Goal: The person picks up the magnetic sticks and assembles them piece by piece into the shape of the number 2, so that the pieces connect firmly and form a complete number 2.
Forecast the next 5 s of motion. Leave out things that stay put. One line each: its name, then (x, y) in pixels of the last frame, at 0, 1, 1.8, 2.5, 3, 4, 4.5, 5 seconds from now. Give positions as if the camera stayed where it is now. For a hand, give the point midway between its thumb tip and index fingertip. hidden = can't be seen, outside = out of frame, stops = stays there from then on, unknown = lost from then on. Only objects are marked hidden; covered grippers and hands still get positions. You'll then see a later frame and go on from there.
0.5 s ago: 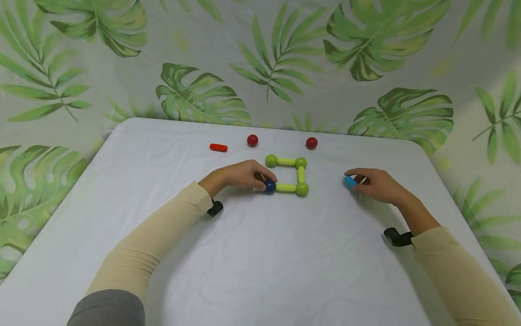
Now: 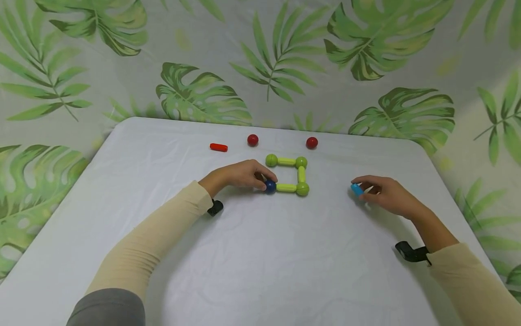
light blue magnetic stick: (357, 190) (323, 206) (286, 209) (280, 209) (275, 205) (272, 202) stops
right hand: (357, 189) (323, 205) (288, 207) (282, 205) (278, 202) stops

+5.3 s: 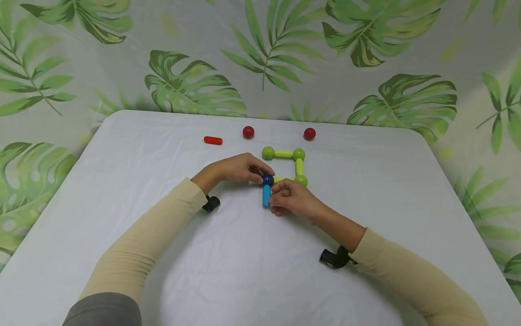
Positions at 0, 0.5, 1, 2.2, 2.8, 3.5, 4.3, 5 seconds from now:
red magnetic ball: (309, 134) (309, 134) (309, 134) (312, 137) (312, 137) (315, 136) (319, 145) (323, 190)
right hand: (275, 195) (310, 167) (329, 143) (312, 139) (311, 138) (315, 135) (320, 146) (325, 190)

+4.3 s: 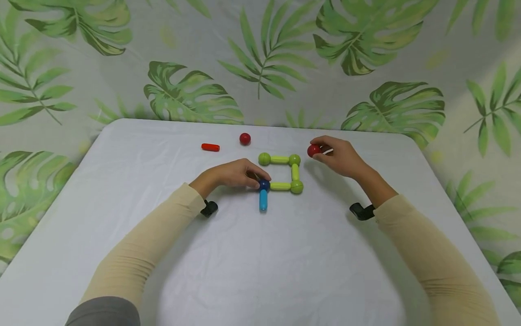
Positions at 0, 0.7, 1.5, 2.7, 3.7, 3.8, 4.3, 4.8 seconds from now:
red magnetic ball: (313, 150) (317, 193) (286, 220) (265, 216) (255, 217) stops
right hand: (315, 151) (319, 194) (289, 217) (271, 215) (267, 216) stops

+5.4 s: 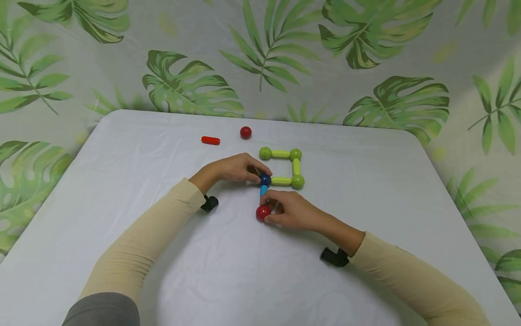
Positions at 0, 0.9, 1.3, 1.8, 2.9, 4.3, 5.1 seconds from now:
left hand: (268, 178) (264, 208) (267, 210) (266, 210) (266, 211) (247, 190) (204, 148)
right hand: (267, 212) (295, 196) (309, 177) (312, 162) (269, 132) (284, 172) (297, 183)

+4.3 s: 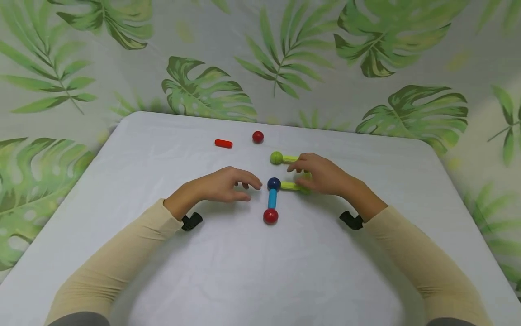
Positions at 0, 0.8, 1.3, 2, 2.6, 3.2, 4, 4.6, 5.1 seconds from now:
red magnetic stick: (223, 143) (223, 143) (223, 143) (223, 143) (232, 152) (268, 188) (294, 211) (293, 212) (293, 216)
left hand: (258, 193) (218, 150) (227, 141) (226, 144) (236, 153) (271, 192) (295, 212) (295, 213) (294, 216)
right hand: (295, 177) (307, 188) stops

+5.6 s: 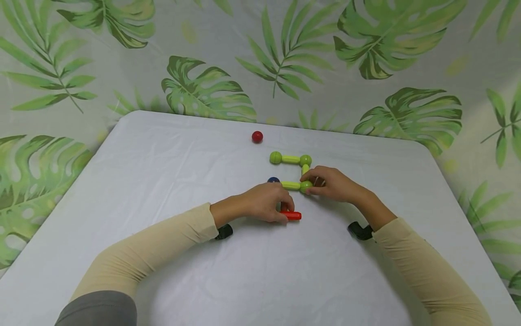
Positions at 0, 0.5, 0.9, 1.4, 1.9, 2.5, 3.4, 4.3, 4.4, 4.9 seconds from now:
left hand: (293, 217) (289, 218) (284, 218) (270, 214) stops
right hand: (306, 187) (307, 187) (307, 187) (321, 188) (332, 186) (329, 182) (294, 143) (269, 133) (266, 134) (265, 140)

